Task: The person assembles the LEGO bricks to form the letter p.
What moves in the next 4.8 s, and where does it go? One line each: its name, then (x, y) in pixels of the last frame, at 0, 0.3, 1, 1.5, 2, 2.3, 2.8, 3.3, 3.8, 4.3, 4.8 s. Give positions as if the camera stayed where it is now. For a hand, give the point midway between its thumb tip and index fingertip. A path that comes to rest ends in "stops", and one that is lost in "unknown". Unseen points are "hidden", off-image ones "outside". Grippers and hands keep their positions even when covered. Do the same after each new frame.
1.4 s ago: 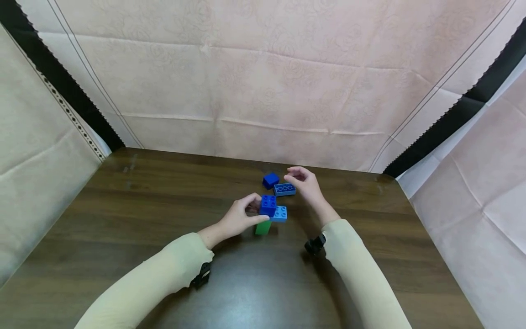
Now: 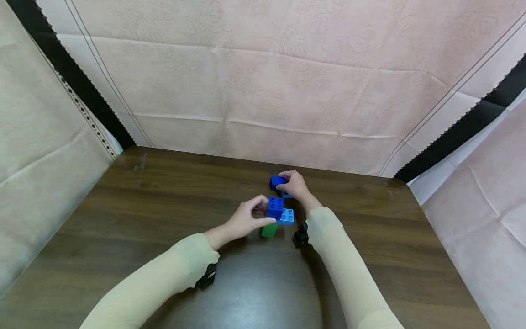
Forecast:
dark blue square LEGO brick: (277, 182) (278, 179) (284, 173) (287, 174) (290, 180) (296, 182) (300, 187) (301, 197) (297, 206) stops
right hand: (276, 180) (277, 177) (282, 172) (284, 173) (286, 177) (291, 178) (296, 185) (294, 196) (291, 204) stops

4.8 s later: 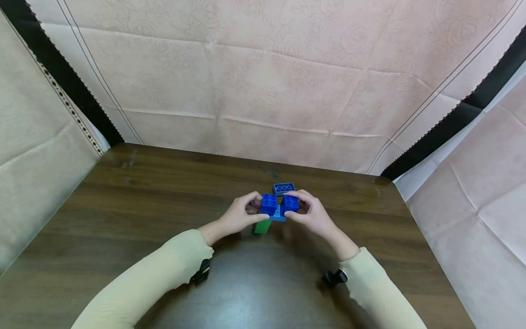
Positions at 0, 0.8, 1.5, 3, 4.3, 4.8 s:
light blue rectangular LEGO brick: (284, 188) (284, 188) (284, 188) (284, 189) (292, 178) (297, 176)
right hand: (283, 203) (282, 204) (299, 180) (283, 188) (290, 178) (296, 177)

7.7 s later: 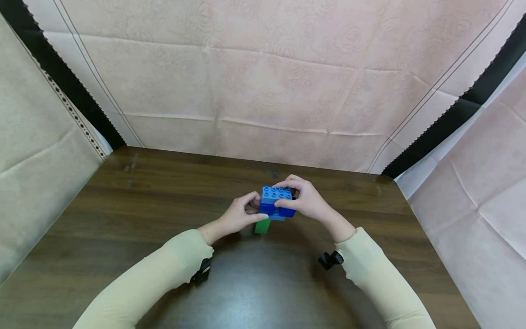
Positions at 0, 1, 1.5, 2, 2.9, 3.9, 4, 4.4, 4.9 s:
dark blue square LEGO brick: (287, 211) (286, 213) (286, 214) (286, 212) (287, 213) (291, 205) (292, 202) (293, 194) (292, 194)
light blue rectangular LEGO brick: (276, 195) (276, 195) (276, 196) (276, 196) (276, 197) (282, 188) (282, 184) (282, 176) (281, 176)
green and blue LEGO assembly: (267, 216) (266, 216) (267, 217) (266, 216) (266, 216) (270, 214) (271, 212) (271, 206) (270, 205)
left hand: (264, 210) (264, 210) (264, 210) (264, 211) (264, 211) (262, 223) (264, 221) (266, 217) (264, 217)
right hand: (272, 195) (271, 194) (266, 196) (270, 195) (280, 198) (287, 190) (288, 187) (288, 178) (286, 178)

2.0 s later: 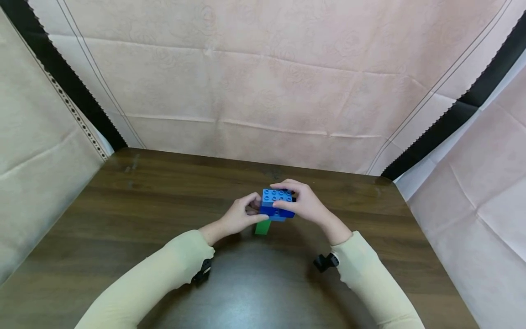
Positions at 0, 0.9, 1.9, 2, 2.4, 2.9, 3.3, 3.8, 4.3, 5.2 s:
dark blue square LEGO brick: (287, 213) (287, 213) (292, 206) (293, 203) (293, 195) (292, 195) (290, 193) (288, 194) (284, 195) (282, 200)
light blue rectangular LEGO brick: (277, 196) (277, 198) (283, 189) (283, 185) (282, 177) (282, 177) (280, 176) (276, 182) (273, 183) (271, 189)
green and blue LEGO assembly: (267, 217) (267, 217) (270, 214) (271, 212) (272, 206) (271, 206) (270, 204) (269, 206) (266, 206) (265, 210)
left hand: (265, 212) (265, 211) (262, 223) (265, 222) (267, 217) (265, 217) (263, 219) (262, 222) stops
right hand: (270, 196) (280, 198) (287, 191) (289, 188) (289, 179) (287, 179) (285, 177) (283, 182) (281, 186) (280, 192)

